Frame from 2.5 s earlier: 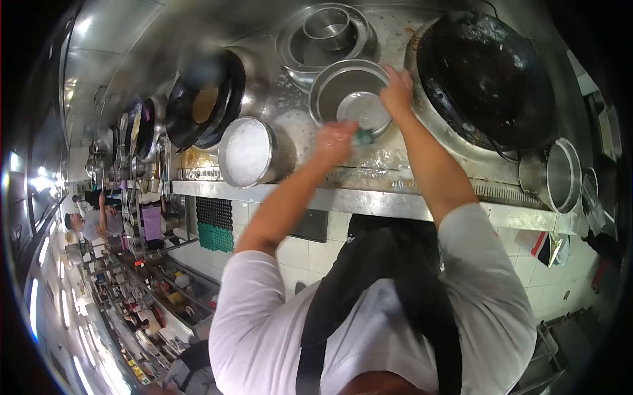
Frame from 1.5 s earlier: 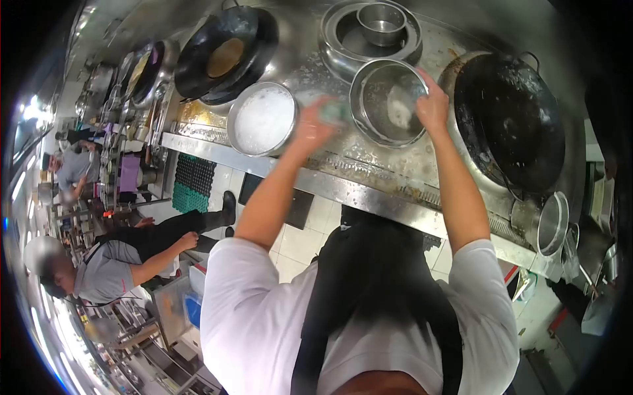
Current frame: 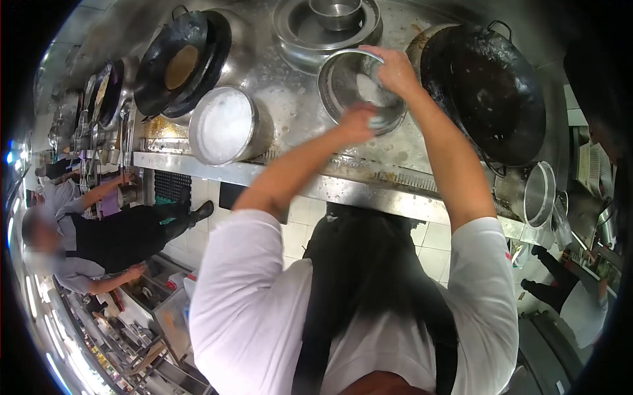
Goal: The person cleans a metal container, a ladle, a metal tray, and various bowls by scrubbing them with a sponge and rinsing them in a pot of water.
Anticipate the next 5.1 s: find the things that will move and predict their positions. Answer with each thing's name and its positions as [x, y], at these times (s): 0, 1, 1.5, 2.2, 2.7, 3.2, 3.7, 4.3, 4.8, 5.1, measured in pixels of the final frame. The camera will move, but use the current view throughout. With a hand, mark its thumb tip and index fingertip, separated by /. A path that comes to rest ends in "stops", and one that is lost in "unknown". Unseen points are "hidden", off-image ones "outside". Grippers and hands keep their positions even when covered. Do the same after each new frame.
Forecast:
deep steel pot: [362, 92] [356, 83] [357, 83] [359, 81] [364, 89] [363, 104] [366, 105] [365, 99] [360, 95] [355, 95]
green scouring cloth: [377, 121] [391, 106] [396, 100] [394, 105] [392, 113] [393, 117] hidden hidden hidden hidden
left hand: [374, 125]/[375, 119] [401, 101]/[402, 94] [397, 96]/[394, 91] [392, 122]/[393, 101] [402, 120]/[390, 105] [389, 118]/[387, 112] [340, 110]/[340, 99] [362, 103]/[361, 92] [371, 91]/[373, 83] [393, 98]/[394, 89]

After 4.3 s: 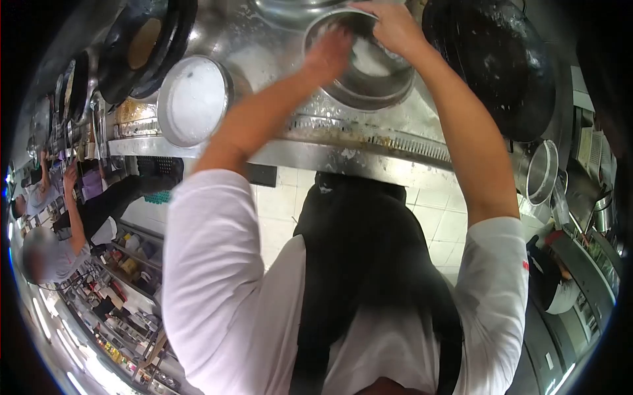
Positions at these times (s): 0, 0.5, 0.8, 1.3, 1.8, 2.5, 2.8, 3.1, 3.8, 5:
deep steel pot: [360, 59] [355, 54] [349, 56] [354, 52] [350, 45] [357, 57] [361, 60] [359, 52] [360, 44] [356, 49]
left hand: [354, 62]/[353, 50] [364, 47]/[366, 38] [389, 55]/[390, 46] [398, 72]/[397, 57] [396, 88]/[382, 68] [384, 78]/[369, 70] [359, 72]/[356, 50] [397, 70]/[394, 61] [401, 83]/[403, 72] [383, 87]/[390, 76]
right hand: [373, 22]/[350, 7] [391, 23]/[368, 5] [387, 28]/[363, 6] [394, 24]/[370, 2] [399, 33]/[386, 4] [381, 21]/[354, 2] [373, 24]/[346, 7] [381, 26]/[362, 3] [386, 13]/outside [386, 19]/outside

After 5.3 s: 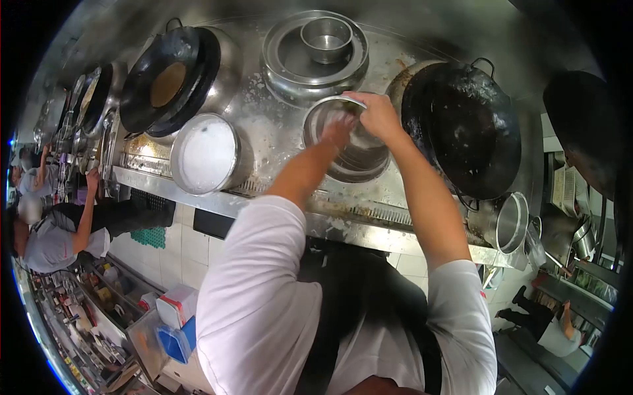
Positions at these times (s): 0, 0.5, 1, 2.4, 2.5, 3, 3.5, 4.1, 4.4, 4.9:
deep steel pot: [346, 138] [344, 133] [342, 137] [322, 146] [325, 143] [335, 148] [340, 152] [335, 172] [331, 171] [339, 174]
green scouring cloth: hidden hidden hidden [220, 150] [233, 148] [356, 99] [371, 120] [367, 145] [350, 126] [346, 130]
left hand: [350, 138]/[357, 124] [328, 157]/[328, 154] [345, 162]/[343, 160] [220, 156]/[216, 145] [236, 154]/[233, 139] [361, 107]/[347, 95] [373, 125]/[366, 104] [370, 142]/[365, 131] [353, 118]/[348, 111] [355, 123]/[352, 119]
right hand: [366, 111]/[348, 94] [386, 133]/[385, 112] [384, 137]/[384, 117] [369, 137]/[362, 141] [373, 131]/[364, 137] [372, 140]/[363, 148] [371, 170]/[368, 173] [371, 151]/[370, 154] [365, 173]/[363, 172] [372, 186]/[373, 186]

